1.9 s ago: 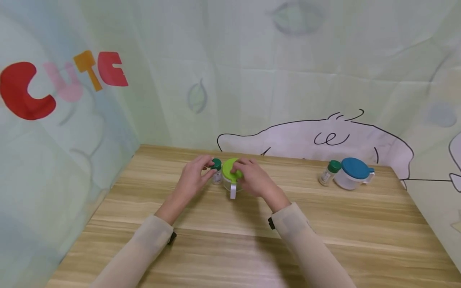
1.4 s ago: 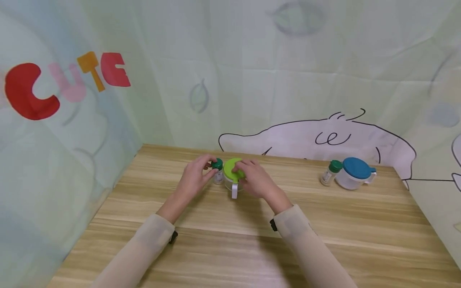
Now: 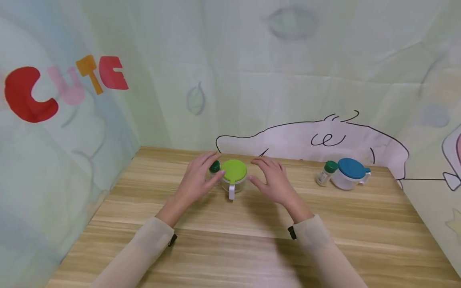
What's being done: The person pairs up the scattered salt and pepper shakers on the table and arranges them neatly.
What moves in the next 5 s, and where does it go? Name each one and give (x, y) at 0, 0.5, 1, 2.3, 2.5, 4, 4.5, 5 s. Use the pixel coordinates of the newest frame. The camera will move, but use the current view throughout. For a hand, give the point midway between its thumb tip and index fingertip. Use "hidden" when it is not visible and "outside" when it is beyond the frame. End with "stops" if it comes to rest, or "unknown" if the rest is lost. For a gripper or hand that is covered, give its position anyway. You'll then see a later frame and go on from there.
left hand: (215, 163) (226, 166) (233, 167) (255, 174) (258, 177) (275, 186) (288, 183) (293, 181)
right hand: (241, 168) (258, 167) (277, 166) (323, 162) (330, 162) (336, 170) stops

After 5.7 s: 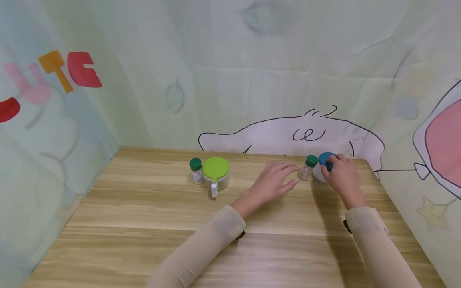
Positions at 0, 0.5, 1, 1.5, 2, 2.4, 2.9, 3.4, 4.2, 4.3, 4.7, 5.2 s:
small shaker with dark green cap: (308, 167) (308, 167) (308, 167) (309, 166) (310, 166) (310, 167) (311, 167) (307, 166) (292, 168) (289, 169) (282, 171) (272, 171)
left hand: (289, 174) (294, 175) (300, 171) (308, 167) (306, 165) (306, 162) (306, 162) (304, 162) (289, 164) (287, 165) (279, 168) (269, 169)

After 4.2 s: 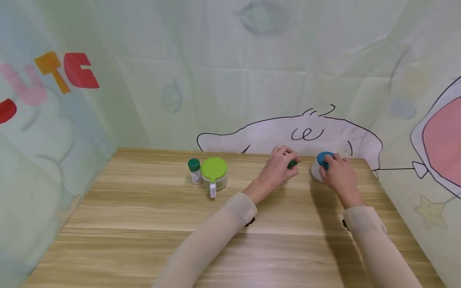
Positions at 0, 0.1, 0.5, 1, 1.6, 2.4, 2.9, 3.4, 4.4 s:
small shaker with dark green cap: (290, 168) (288, 169) (281, 171) (270, 171) (266, 172) stops
left hand: (287, 164) (286, 165) (278, 167) (267, 169) (263, 169) (259, 166) stops

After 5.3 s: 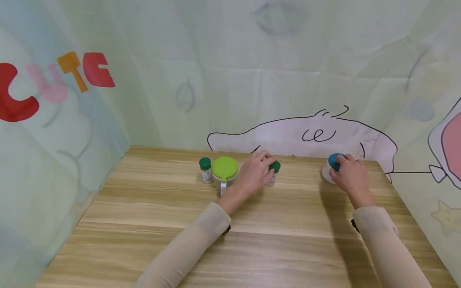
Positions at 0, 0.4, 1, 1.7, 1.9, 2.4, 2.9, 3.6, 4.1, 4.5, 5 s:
left hand: (268, 163) (267, 167) (265, 168) (267, 169) (268, 169) (269, 167) (268, 173) stops

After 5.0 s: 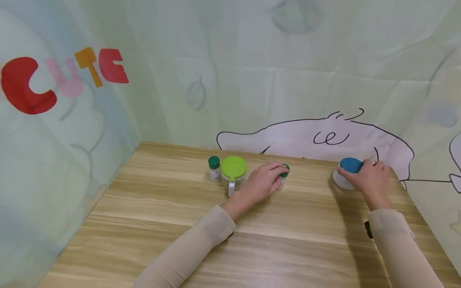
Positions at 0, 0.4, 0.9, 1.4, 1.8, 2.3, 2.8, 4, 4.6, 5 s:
seasoning jar with blue lid and white handle: (349, 173) (349, 172) (348, 173) (344, 174) (337, 174) (322, 176) (312, 180) (299, 182) stops
right hand: (343, 167) (342, 166) (342, 165) (337, 166) (328, 167) (314, 169) (303, 172) (291, 174) (289, 175) (289, 182)

